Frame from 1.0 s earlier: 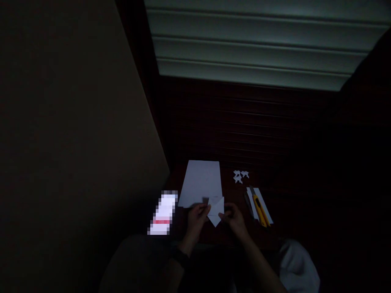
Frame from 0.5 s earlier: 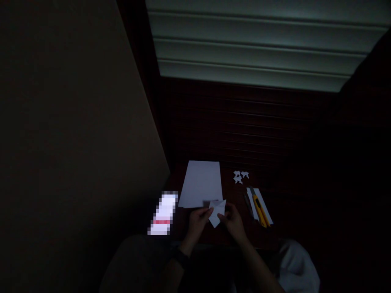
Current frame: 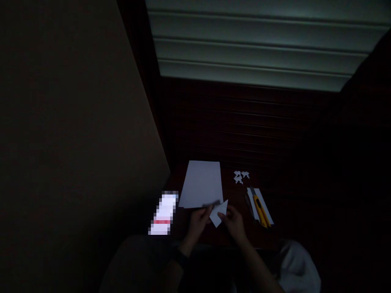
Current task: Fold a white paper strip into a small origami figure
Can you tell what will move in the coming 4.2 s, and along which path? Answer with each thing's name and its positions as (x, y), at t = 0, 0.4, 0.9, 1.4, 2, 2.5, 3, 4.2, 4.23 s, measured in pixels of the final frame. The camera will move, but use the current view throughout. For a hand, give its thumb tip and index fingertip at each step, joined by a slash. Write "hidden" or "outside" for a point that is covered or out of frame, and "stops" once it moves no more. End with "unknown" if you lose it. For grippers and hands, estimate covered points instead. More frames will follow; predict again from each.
small folded white origami paper: (218, 213) (220, 214) (218, 218) (218, 219) (218, 221) (219, 220) (218, 218) (216, 225) (216, 225)
left hand: (211, 209)/(215, 213) (214, 213)/(217, 211) (214, 213)/(217, 214) (215, 214)/(218, 214) (215, 217)/(217, 212) (216, 218)/(219, 210) (213, 214)/(216, 209) (216, 219)/(218, 217) (216, 219)/(218, 217)
right hand: (221, 213)/(222, 208) (224, 214)/(222, 210) (223, 214)/(221, 214) (224, 212)/(221, 212) (220, 216)/(219, 213) (220, 214)/(220, 213) (230, 211)/(224, 208) (223, 219)/(221, 217) (223, 219)/(221, 217)

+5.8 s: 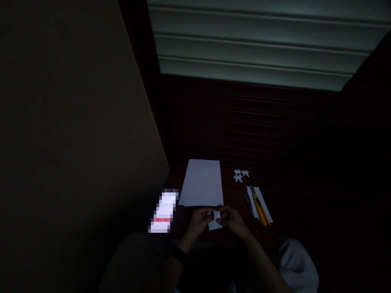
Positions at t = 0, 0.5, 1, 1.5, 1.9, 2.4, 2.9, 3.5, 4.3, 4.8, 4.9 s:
left hand: (215, 214)/(218, 209) (215, 218)/(218, 208) (214, 216)/(218, 209) (213, 216)/(218, 207) (214, 216)/(217, 208) (214, 216)/(217, 208) (213, 214)/(216, 207) (214, 212)/(215, 205) (210, 208)/(213, 204) (212, 212)/(214, 205) (213, 212)/(215, 207)

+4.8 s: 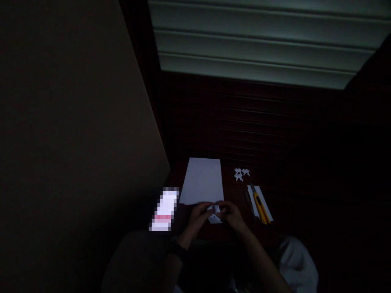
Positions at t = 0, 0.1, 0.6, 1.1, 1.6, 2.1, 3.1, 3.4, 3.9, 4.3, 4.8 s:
right hand: (218, 214)/(219, 206) (218, 214)/(219, 206) (219, 214)/(218, 205) (217, 217)/(215, 205) (218, 217)/(214, 206) (217, 218)/(214, 208) (216, 222)/(212, 210) (217, 220)/(213, 210) (216, 220)/(212, 211) (217, 220)/(212, 212) (218, 213)/(218, 208)

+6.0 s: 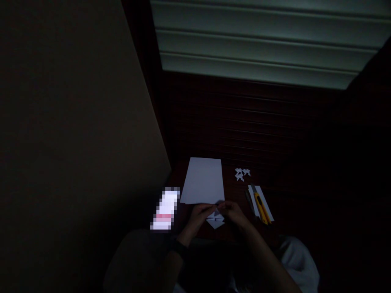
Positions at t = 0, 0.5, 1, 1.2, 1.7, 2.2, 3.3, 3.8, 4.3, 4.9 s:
right hand: (219, 209)/(218, 209) (217, 216)/(219, 208) (219, 215)/(220, 207) (219, 214)/(220, 207) (222, 209)/(221, 205) (220, 211)/(219, 205) (221, 207)/(219, 210) (222, 211)/(220, 213) (223, 210)/(221, 217) (224, 215)/(221, 209)

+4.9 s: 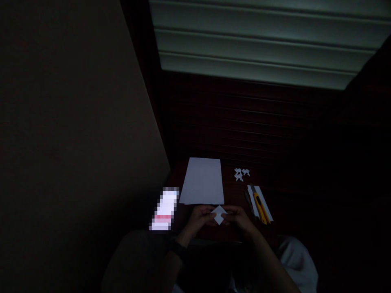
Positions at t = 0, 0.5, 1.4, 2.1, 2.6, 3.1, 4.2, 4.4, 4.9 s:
left hand: (216, 214)/(218, 210) (215, 214)/(217, 212) (216, 212)/(218, 212) (215, 208)/(218, 208) (218, 214)/(219, 219) (219, 212)/(219, 219) (216, 211)/(218, 216) (215, 209)/(217, 213) (216, 208)/(219, 211)
right hand: (224, 215)/(221, 209) (226, 214)/(222, 211) (224, 214)/(221, 213) (221, 215)/(220, 209) (221, 210)/(220, 212) (221, 208)/(222, 212) (220, 210)/(220, 215) (220, 210)/(221, 215) (220, 212)/(224, 218)

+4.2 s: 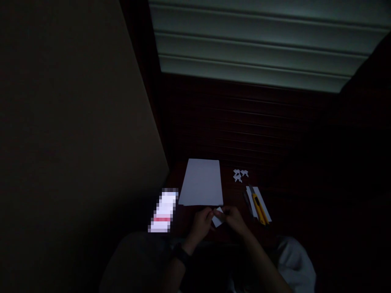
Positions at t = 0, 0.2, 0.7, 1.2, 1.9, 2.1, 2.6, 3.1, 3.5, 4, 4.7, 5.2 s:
left hand: (215, 212)/(216, 217) (214, 210)/(216, 214) (215, 209)/(218, 212) (222, 204)/(220, 212) (220, 206)/(217, 215) (220, 207)/(217, 216) (217, 206)/(214, 216) (214, 205)/(214, 214) (214, 204)/(216, 211) (219, 209)/(219, 213) stops
right hand: (219, 211)/(219, 216) (219, 212)/(220, 216) (219, 213)/(223, 220) (224, 212)/(224, 217) (227, 206)/(224, 214) (225, 209)/(223, 214) (226, 209)/(226, 216) (225, 212)/(224, 211) (225, 216)/(224, 211) (223, 216)/(224, 208) (224, 220)/(225, 216) (224, 220)/(220, 217)

